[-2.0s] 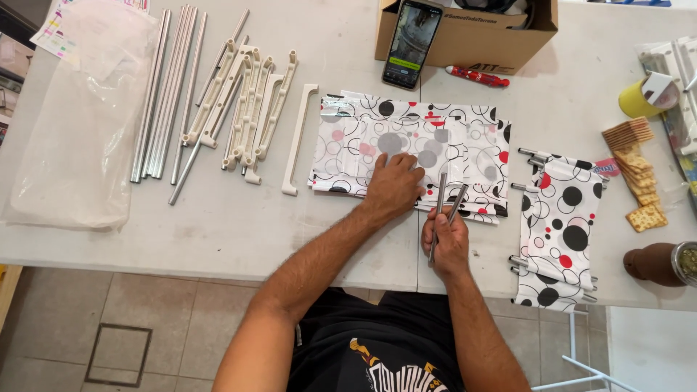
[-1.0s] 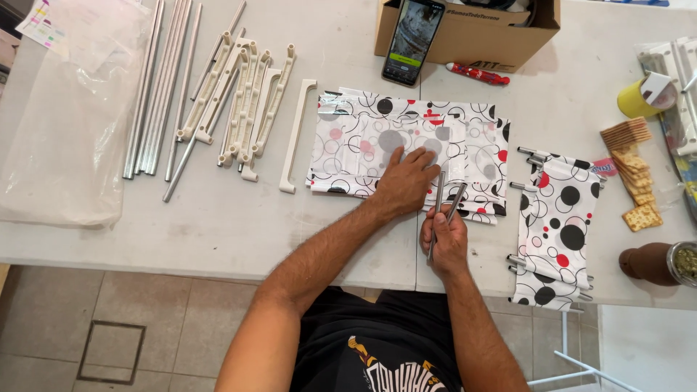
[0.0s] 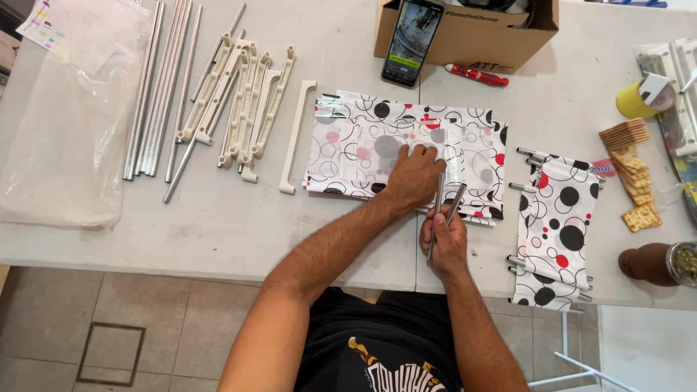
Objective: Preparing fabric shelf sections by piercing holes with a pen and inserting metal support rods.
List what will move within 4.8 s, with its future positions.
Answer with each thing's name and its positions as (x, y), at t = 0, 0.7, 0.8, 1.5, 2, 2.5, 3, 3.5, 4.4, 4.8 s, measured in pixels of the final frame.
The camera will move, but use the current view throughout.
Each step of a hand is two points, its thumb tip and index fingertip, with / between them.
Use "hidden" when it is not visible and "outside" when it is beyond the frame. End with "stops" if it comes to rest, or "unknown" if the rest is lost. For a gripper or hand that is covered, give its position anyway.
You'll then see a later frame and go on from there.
small circle-patterned fabric panel: (389, 146) (391, 148) (390, 148) (391, 149) (403, 173) (392, 185) (388, 182) (385, 189) (384, 194) (385, 195)
short metal rod: (437, 207) (440, 211) (441, 211) (442, 210) (462, 205) (424, 211) (432, 215) (422, 227) (415, 229) (374, 240)
short metal rod: (453, 208) (457, 209) (458, 210) (459, 209) (468, 205) (440, 205) (455, 216) (444, 227) (437, 219) (429, 210)
left hand: (434, 176)/(440, 165) (447, 176)/(461, 170) (449, 175)/(459, 170) (443, 174)/(444, 158) (373, 205)/(387, 195) (374, 201)/(392, 195) (368, 194)/(384, 187) (379, 207)/(395, 201) (405, 224)/(414, 221) (397, 233)/(406, 229)
right hand: (440, 213)/(428, 215) (444, 213)/(432, 215) (445, 214)/(433, 215) (446, 213)/(433, 215) (442, 211)/(442, 202) (432, 213)/(419, 210) (444, 222)/(441, 220) (438, 233)/(440, 228) (433, 227)/(433, 224) (422, 213)/(411, 211)

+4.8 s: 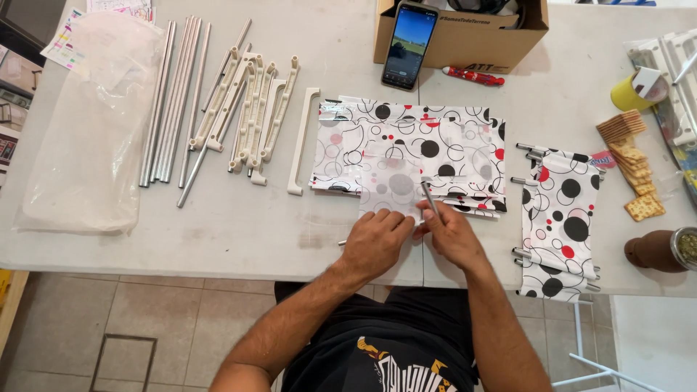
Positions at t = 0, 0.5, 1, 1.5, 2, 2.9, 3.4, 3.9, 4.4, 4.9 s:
small circle-patterned fabric panel: (389, 192) (382, 188) (378, 185) (376, 185) (382, 189) (385, 189) (385, 218) (392, 215) stops
short metal rod: (380, 234) (376, 228) (377, 228) (380, 229) (382, 233) (388, 257) stops
short metal rod: (432, 205) (427, 214) (433, 213) (427, 218) (432, 217) (439, 215) (443, 183) (448, 177) (447, 182) (438, 185)
left hand: (402, 228)/(411, 224) (402, 231)/(405, 224) (349, 218)/(353, 195) (355, 211)/(349, 194) (362, 213)/(352, 195) (376, 150)/(376, 119) (405, 167)/(413, 163) (415, 172)/(414, 158) (417, 174)/(417, 161) (420, 178)/(419, 166)
right hand: (426, 208)/(415, 208) (409, 231)/(406, 226) (412, 232)/(408, 227) (410, 235)/(405, 231) (411, 236)/(416, 232) (419, 241)/(437, 215) (421, 189)/(423, 187) (461, 187)/(452, 188) (457, 188)/(451, 187) (454, 195)/(445, 194)

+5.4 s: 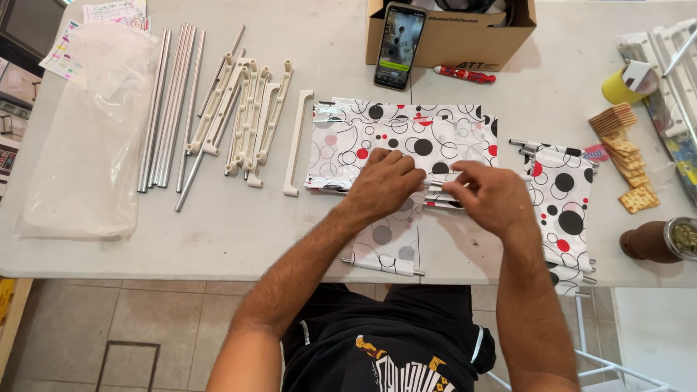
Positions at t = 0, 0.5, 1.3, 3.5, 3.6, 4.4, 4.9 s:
small circle-patterned fabric panel: (388, 226) (398, 226) (532, 209) (562, 211) stops
short metal rod: (382, 267) (385, 264) (547, 263) (564, 265) stops
short metal rod: (433, 183) (402, 169) (558, 146) (570, 158) stops
left hand: (429, 186)/(415, 180) (441, 184)/(432, 179) (526, 145)/(556, 137) (461, 250)/(466, 248) stops
right hand: (447, 184)/(452, 168) (452, 168)/(447, 155) (526, 260)/(533, 255) outside outside outside outside

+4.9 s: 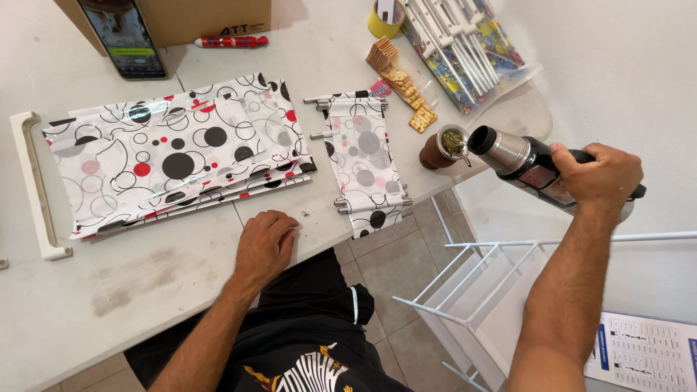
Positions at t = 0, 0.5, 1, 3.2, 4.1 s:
left hand: (291, 233)/(295, 226) (291, 233)/(295, 227) (290, 232)/(294, 226) outside outside
right hand: (558, 145)/(591, 174) (556, 141)/(591, 172) (557, 144)/(591, 175) (316, 244)/(318, 239) (218, 269)/(225, 272)

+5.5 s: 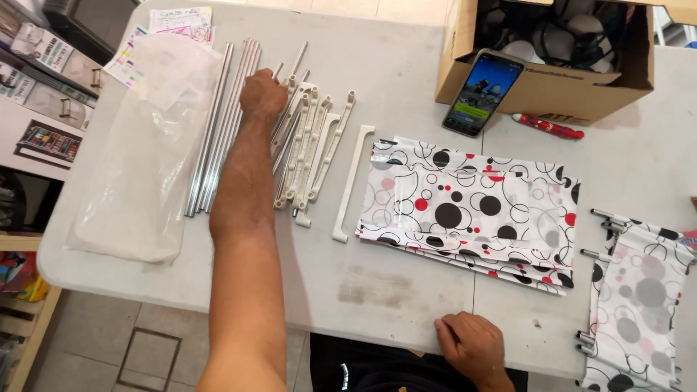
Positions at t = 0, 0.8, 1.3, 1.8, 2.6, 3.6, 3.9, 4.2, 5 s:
pair of short metal rods: (286, 70) (277, 74) (448, 259) (473, 336) (487, 296) (490, 297) (490, 298) (490, 302) (532, 306)
left hand: (285, 88)/(277, 87) (269, 95)/(264, 100) (403, 273)/(407, 270) (471, 317)/(490, 300) (432, 342)/(446, 302) outside outside outside (432, 225)/(437, 215)
right hand: (440, 319)/(444, 327) (482, 142)/(475, 104) (456, 281)/(452, 224) (450, 332)/(448, 340) (479, 284)/(463, 281) (480, 286)/(466, 284) (486, 290)/(469, 285) (487, 290)/(471, 285) (531, 297)/(520, 291)

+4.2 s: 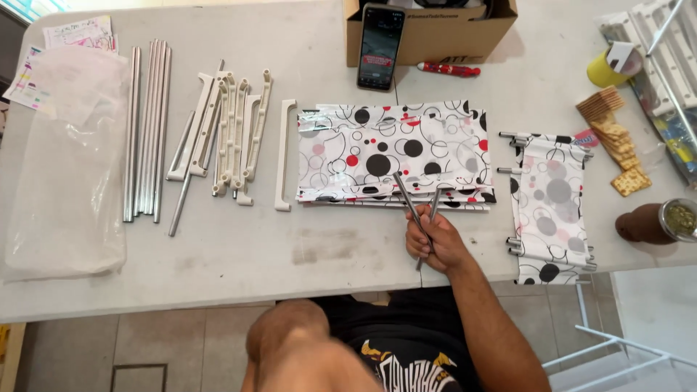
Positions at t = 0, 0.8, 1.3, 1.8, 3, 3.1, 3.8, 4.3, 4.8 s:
small circle-patterned fabric panel: (393, 151) (393, 151) (391, 145) (393, 151) (378, 246) (378, 247) (376, 243) (360, 251) (361, 254)
pair of short metal rods: (423, 219) (459, 214) (440, 137) (440, 150) (404, 198) (411, 196) (427, 201) (423, 208) (429, 194)
left hand: (357, 301)/(360, 269) (370, 174)/(372, 165) (372, 174)/(375, 164) (375, 174)/(371, 153) (363, 192)/(377, 188) (371, 195)/(383, 189) (375, 204)/(378, 176) (382, 202)/(385, 189) (404, 202)/(395, 197)
right hand: (423, 213)/(409, 214) (460, 209)/(450, 206) (440, 158)/(453, 156) (439, 157)/(445, 164) (389, 214)/(397, 207) (392, 213)/(399, 207) (436, 207)/(432, 201) (430, 213)/(431, 206) (420, 203)/(422, 197)

